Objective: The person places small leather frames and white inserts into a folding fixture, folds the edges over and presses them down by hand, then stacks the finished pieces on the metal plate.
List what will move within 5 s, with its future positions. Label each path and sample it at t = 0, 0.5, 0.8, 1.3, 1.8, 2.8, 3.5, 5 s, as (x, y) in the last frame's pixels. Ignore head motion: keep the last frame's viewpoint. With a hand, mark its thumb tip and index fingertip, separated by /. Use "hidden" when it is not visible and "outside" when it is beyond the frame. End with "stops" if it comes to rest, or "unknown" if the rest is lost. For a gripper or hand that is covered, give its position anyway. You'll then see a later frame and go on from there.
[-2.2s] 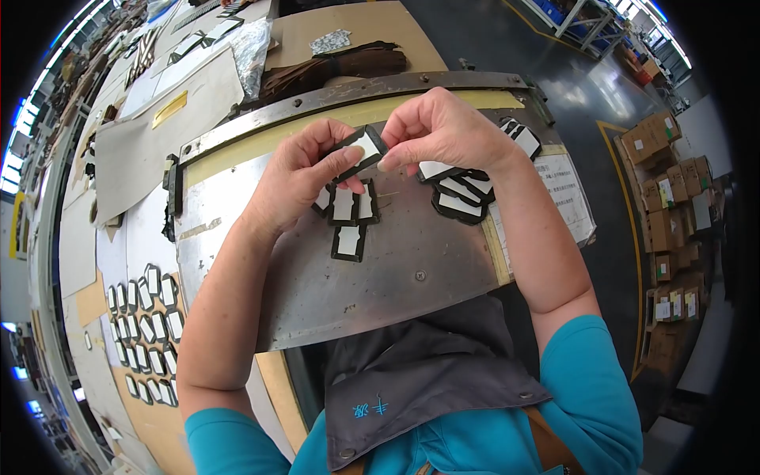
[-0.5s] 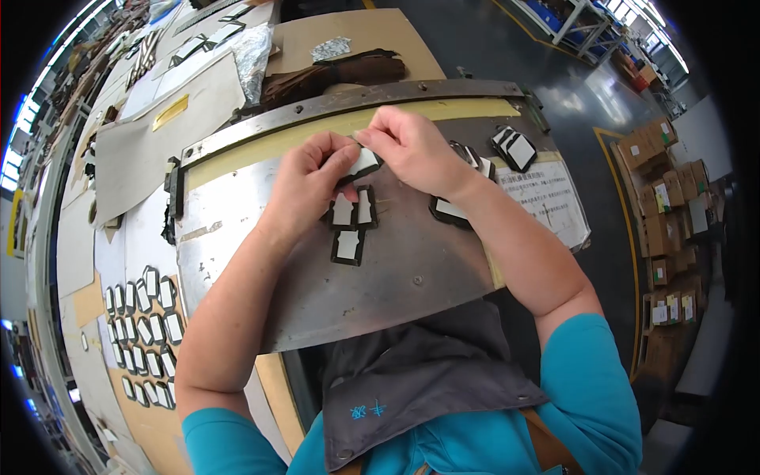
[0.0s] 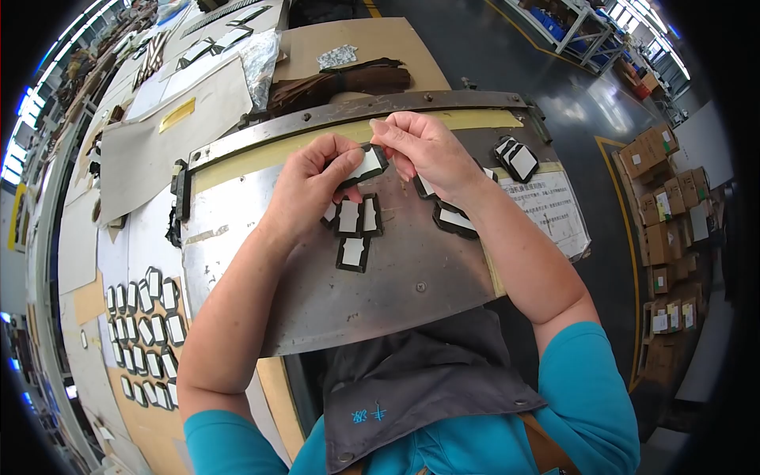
dark leather piece with white insert: (365, 165) (353, 152) (368, 177) (368, 186) (365, 174) (370, 180) (346, 152) (338, 139)
left hand: (358, 152)/(360, 162) (346, 149)/(346, 146) (369, 167)/(363, 173) (369, 176)/(365, 179) (358, 182)/(361, 173) (349, 166)/(344, 172) (332, 148)/(333, 152) (323, 158)/(331, 142)
right hand: (374, 122)/(376, 148) (380, 121)/(375, 132) (375, 141)/(371, 151) (362, 155)/(371, 163) (364, 148)/(364, 152) (364, 157)/(367, 160) (370, 151)/(359, 134) (348, 147)/(344, 143)

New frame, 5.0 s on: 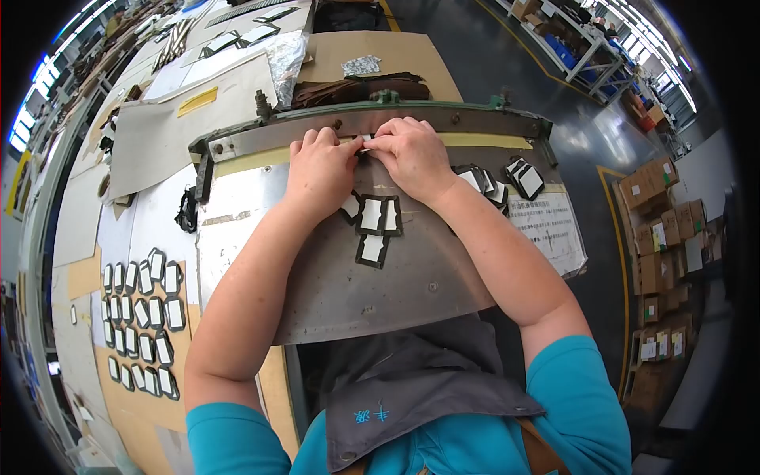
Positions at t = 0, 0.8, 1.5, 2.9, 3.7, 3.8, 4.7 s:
dark leather piece with white insert: (366, 142) (352, 136) (356, 141) (365, 156) (449, 180) (446, 177) (447, 169)
left hand: (350, 158)/(358, 145) (346, 148)/(353, 139) (346, 158)/(348, 146) (354, 174)/(355, 161) (422, 231)/(425, 213) (424, 231)/(433, 208) (428, 233)/(445, 183)
right hand: (375, 151)/(371, 147) (368, 162)/(356, 134) (365, 155)/(364, 148) (374, 169)/(373, 141) (474, 194)/(460, 176) (466, 190)/(459, 177) (463, 168)/(460, 164)

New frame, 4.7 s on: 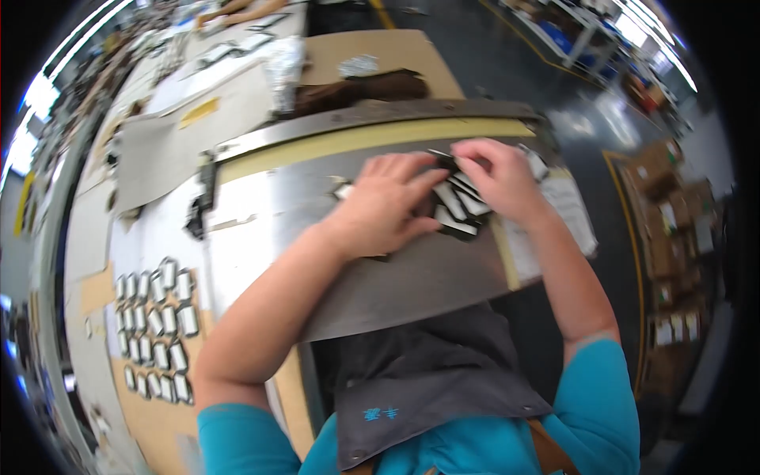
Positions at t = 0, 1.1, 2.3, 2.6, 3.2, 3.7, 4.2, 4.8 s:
dark leather piece with white insert: (449, 160) (449, 175) (481, 157) stops
dark leather piece with white insert: hidden (476, 131) (353, 123) (360, 130) (361, 133) (360, 140) (381, 155) (385, 160)
left hand: (433, 224)/(446, 173) (438, 231)/(449, 185) (337, 148)/(344, 127) (348, 158)/(353, 140) (356, 159)/(358, 142) (356, 162)/(355, 145) (360, 157)/(361, 155) (352, 156)/(352, 154)
right hand: (464, 157)/(461, 154) (490, 118)/(479, 129) (371, 127)/(366, 126) (377, 136)/(370, 135) (378, 160)/(369, 138) (381, 163)/(371, 141) (375, 152)/(384, 133) (377, 151)/(384, 131)

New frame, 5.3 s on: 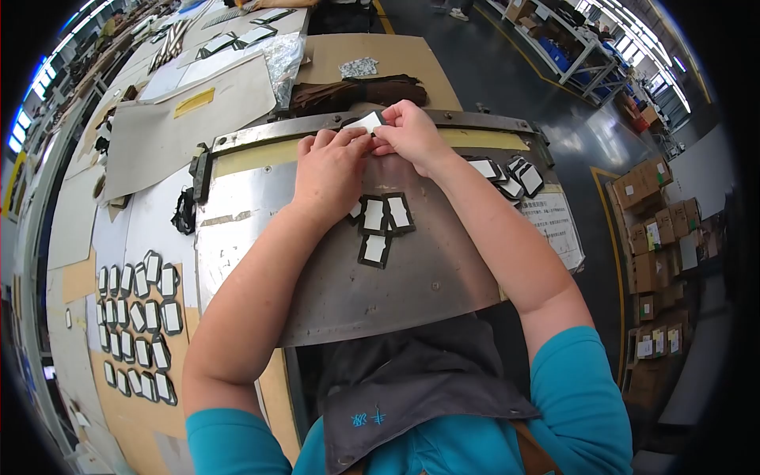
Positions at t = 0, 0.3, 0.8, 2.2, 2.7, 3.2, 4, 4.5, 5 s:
dark leather piece with white insert: (365, 125) (365, 130) (365, 138) (380, 155) (381, 145) (384, 150) (380, 155) (391, 170) (395, 168)
left hand: (360, 161)/(368, 142) (360, 163)/(364, 145) (358, 168)/(359, 149) (367, 168)/(366, 150) (386, 156)/(389, 149) (396, 155)/(391, 161) (392, 163)/(386, 170) (400, 173)/(391, 184) (403, 166)/(399, 176)
right hand: (372, 127)/(379, 116) (394, 139)/(389, 118) (377, 168)/(368, 143) (380, 164)/(382, 146) (402, 154)/(396, 142) (407, 152)/(400, 150) (405, 153)/(409, 155) (393, 141)/(405, 155) (391, 140)/(404, 152)

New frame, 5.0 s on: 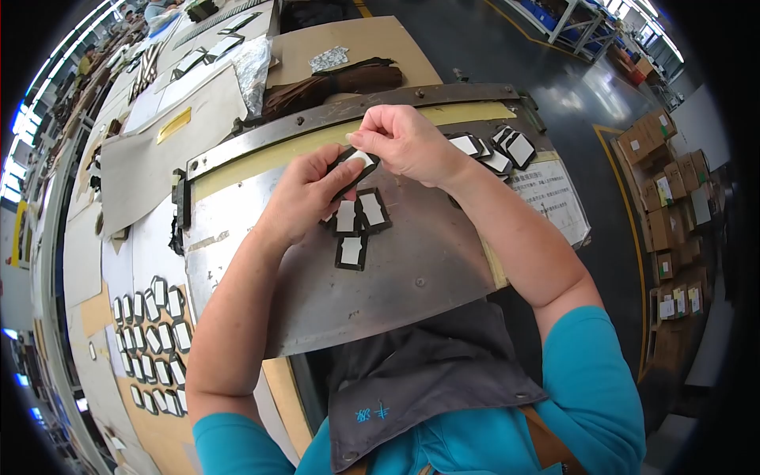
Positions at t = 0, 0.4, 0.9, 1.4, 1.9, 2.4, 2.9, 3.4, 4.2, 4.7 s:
dark leather piece with white insert: (355, 165) (350, 163) (337, 155) (331, 132) (357, 167) (359, 183) (357, 179) stops
left hand: (362, 163)/(362, 173) (357, 163)/(355, 178) (344, 150)/(349, 163) (318, 133)/(314, 142) (347, 160)/(341, 168) (352, 171)/(345, 178) (348, 169)/(342, 175) (320, 146)/(333, 158) (336, 149)/(333, 162) (336, 154)/(333, 163)
right hand: (345, 137)/(363, 146) (349, 124)/(365, 146) (358, 123)/(363, 147) (354, 153)/(355, 152) (356, 131)/(355, 140) (349, 153)/(353, 158) (349, 149)/(352, 156) (348, 136)/(352, 141) (348, 141)/(356, 145) (348, 144)/(354, 144)

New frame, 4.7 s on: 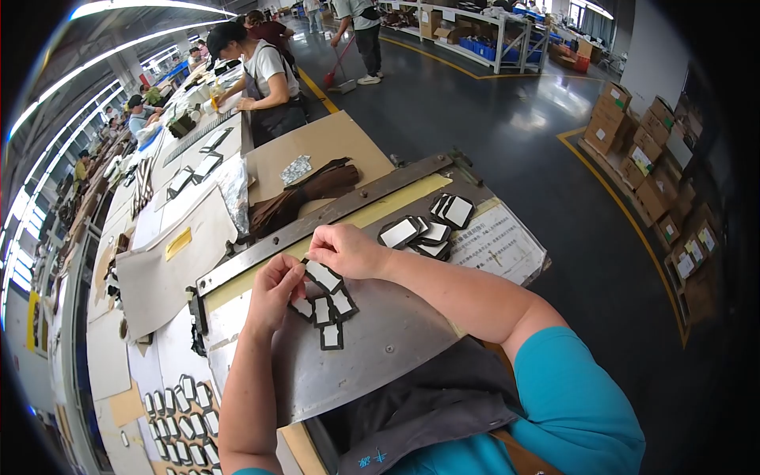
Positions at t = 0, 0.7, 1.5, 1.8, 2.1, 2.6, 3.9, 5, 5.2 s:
dark leather piece with white insert: (322, 275) (298, 255) (300, 251) (299, 251) (299, 252) (296, 259) (299, 251) (304, 261) (306, 262)
left hand: (302, 265)/(302, 273) (290, 258)/(287, 256) (289, 267)/(297, 254) (288, 268)/(296, 255) (289, 269)/(296, 255) (290, 266)/(287, 257) (298, 265)/(297, 257) (301, 277)/(301, 269) (300, 280)/(299, 270)
right hand: (309, 256)/(315, 254) (311, 238)/(306, 231) (310, 258)/(305, 255) (309, 258)/(302, 254) (309, 258)/(302, 253) (306, 257)/(296, 252) (307, 261)/(305, 253) (314, 271)/(307, 247) (313, 274)/(299, 243)

